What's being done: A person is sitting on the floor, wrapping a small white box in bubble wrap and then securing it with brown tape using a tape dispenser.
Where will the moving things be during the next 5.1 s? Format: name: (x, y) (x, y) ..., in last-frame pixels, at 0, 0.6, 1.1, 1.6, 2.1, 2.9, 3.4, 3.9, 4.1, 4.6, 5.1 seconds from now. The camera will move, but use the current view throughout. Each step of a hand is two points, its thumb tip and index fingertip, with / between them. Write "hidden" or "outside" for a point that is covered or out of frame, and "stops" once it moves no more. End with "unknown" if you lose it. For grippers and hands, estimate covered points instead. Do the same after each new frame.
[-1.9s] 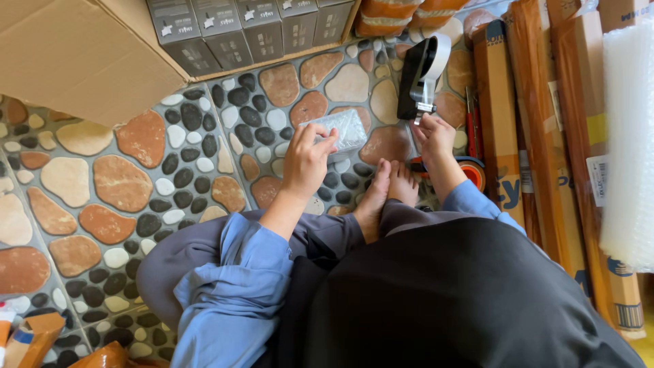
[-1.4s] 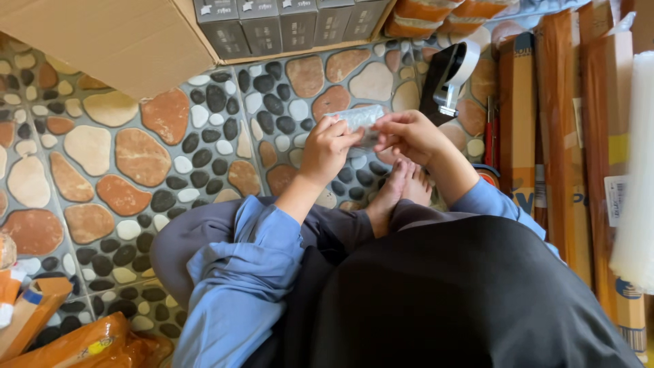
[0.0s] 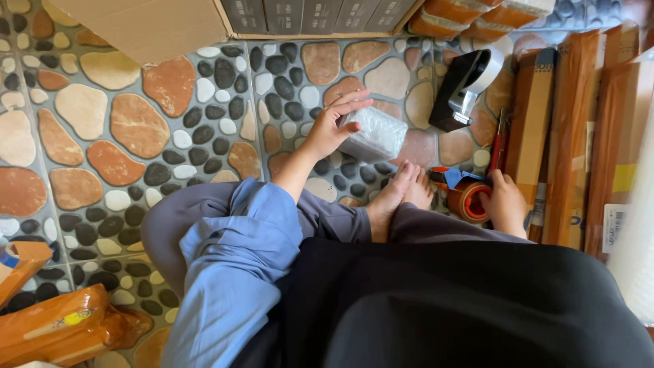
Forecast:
small bubble-wrapped white box: (374, 135) (371, 135) (369, 123) (318, 109) (302, 101) (304, 102) (307, 102) (334, 118) (347, 128) (338, 133) (308, 119)
orange and blue tape gun with brown tape: (465, 192) (433, 144) (402, 144) (375, 145) (367, 146) (373, 152) (381, 153) (395, 162) (392, 156) (382, 154) (371, 160)
left hand: (361, 125)/(373, 103) (363, 126)/(373, 105) (361, 157)/(380, 100) (301, 118)/(321, 74) (337, 141)/(355, 110) (335, 137)/(354, 110) (342, 142)/(358, 108) (328, 130)/(338, 87) (332, 146)/(374, 100) (339, 155)/(355, 110) (292, 125)/(302, 73)
right hand: (482, 197)/(490, 180) (434, 170)/(428, 124) (402, 171)/(392, 123) (382, 173)/(367, 131) (374, 171)/(368, 132) (372, 171)/(372, 137) (381, 172)/(378, 129) (397, 179)/(382, 130) (394, 176)/(382, 130) (385, 173)/(376, 124) (376, 177)/(362, 134)

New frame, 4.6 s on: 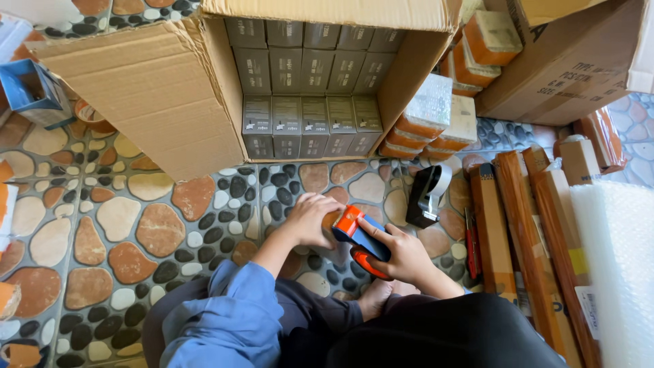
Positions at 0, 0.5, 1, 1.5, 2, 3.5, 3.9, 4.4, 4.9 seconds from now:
small bubble-wrapped white box: (329, 227) (305, 217) (292, 208) (306, 209) (306, 209) (306, 209) (306, 209) (293, 207) (318, 216)
orange and blue tape gun with brown tape: (362, 238) (355, 244) (352, 239) (349, 240) (349, 240) (351, 242) (353, 244) (351, 241) (365, 237)
left hand: (331, 247)/(343, 211) (292, 224)/(301, 186) (319, 246)/(339, 205) (258, 227)/(294, 146) (245, 234)/(291, 159) (199, 319)/(267, 293) (326, 265)/(352, 197) (314, 239)/(334, 216) (317, 231)/(322, 197)
right hand: (371, 260)/(359, 219) (364, 265)/(349, 228) (359, 263)/(348, 226) (354, 263)/(349, 228) (354, 261)/(349, 227) (353, 261)/(352, 228) (357, 262)/(354, 229) (355, 262)/(349, 227) (374, 260)/(358, 220)

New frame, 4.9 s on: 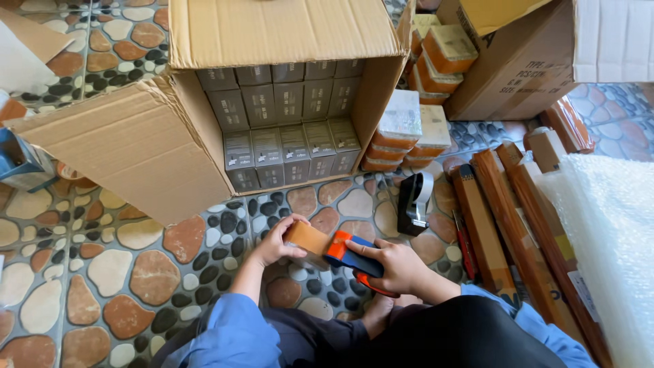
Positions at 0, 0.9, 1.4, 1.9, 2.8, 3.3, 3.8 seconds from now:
small bubble-wrapped white box: (307, 244) (304, 247) (295, 241) (314, 215) (350, 212) (452, 118) (441, 120)
orange and blue tape gun with brown tape: (356, 258) (335, 258) (374, 247) (444, 281) stops
left hand: (310, 258)/(310, 223) (299, 265)/(319, 224) (300, 264)/(306, 223) (315, 238)/(288, 200) (326, 252)/(308, 207) (326, 242)/(319, 210) (333, 254)/(334, 226)
right hand: (368, 280)/(346, 242) (348, 279)/(326, 248) (383, 265)/(363, 233) (447, 276)/(444, 254) (371, 246)/(359, 195) (463, 130)/(468, 132) (465, 129)/(469, 130)

